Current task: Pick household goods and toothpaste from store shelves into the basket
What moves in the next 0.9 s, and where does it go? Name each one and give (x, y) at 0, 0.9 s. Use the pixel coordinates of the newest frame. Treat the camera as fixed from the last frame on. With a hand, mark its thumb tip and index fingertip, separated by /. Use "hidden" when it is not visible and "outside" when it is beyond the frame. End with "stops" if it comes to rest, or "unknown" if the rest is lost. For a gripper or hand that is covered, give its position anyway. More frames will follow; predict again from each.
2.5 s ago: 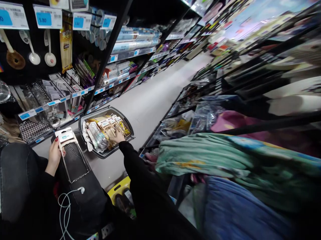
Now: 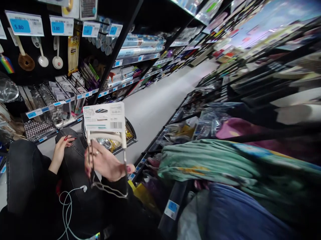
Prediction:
metal dish tongs with white card: (106, 148) (115, 131)
right hand: (117, 164)/(88, 141) (113, 137)/(118, 127)

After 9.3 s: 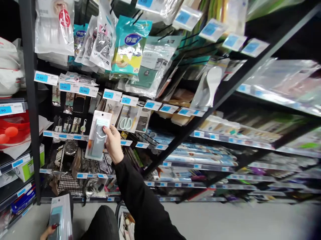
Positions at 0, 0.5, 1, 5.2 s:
packaged gray and blue sharpening stone: (98, 135) (151, 208) outside outside
packaged gray and blue sharpening stone: hidden hidden (63, 234) (91, 228)
right hand: (103, 126)/(103, 124) (136, 187)/(127, 176) (157, 200)/(139, 194) outside/(97, 235)

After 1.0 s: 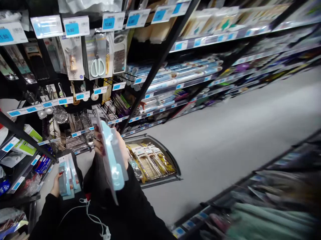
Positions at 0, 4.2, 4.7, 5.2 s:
packaged gray and blue sharpening stone: (109, 157) (132, 157) stops
packaged gray and blue sharpening stone: (71, 175) (84, 159) (86, 145) (90, 111)
packaged gray and blue sharpening stone: (64, 180) hidden hidden (74, 176)
left hand: (63, 174)/(63, 173) (85, 160)/(82, 158) unknown
right hand: (109, 128)/(97, 130) (83, 175)/(89, 167) unknown

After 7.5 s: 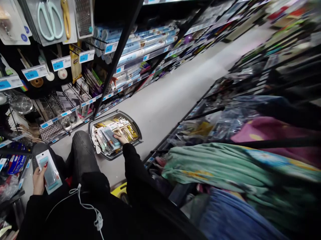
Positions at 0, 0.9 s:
packaged gray and blue sharpening stone: (49, 171) (56, 158)
left hand: (46, 165)/(45, 165) (53, 154)/(51, 153)

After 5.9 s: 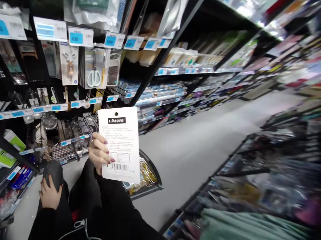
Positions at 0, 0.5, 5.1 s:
peach corkscrew in blister pack: (119, 145) (93, 149) hidden
peach corkscrew in blister pack: (69, 65) (69, 65) (56, 67)
right hand: (101, 134)/(98, 143) (101, 131)/(102, 141) (59, 50)/(61, 49)

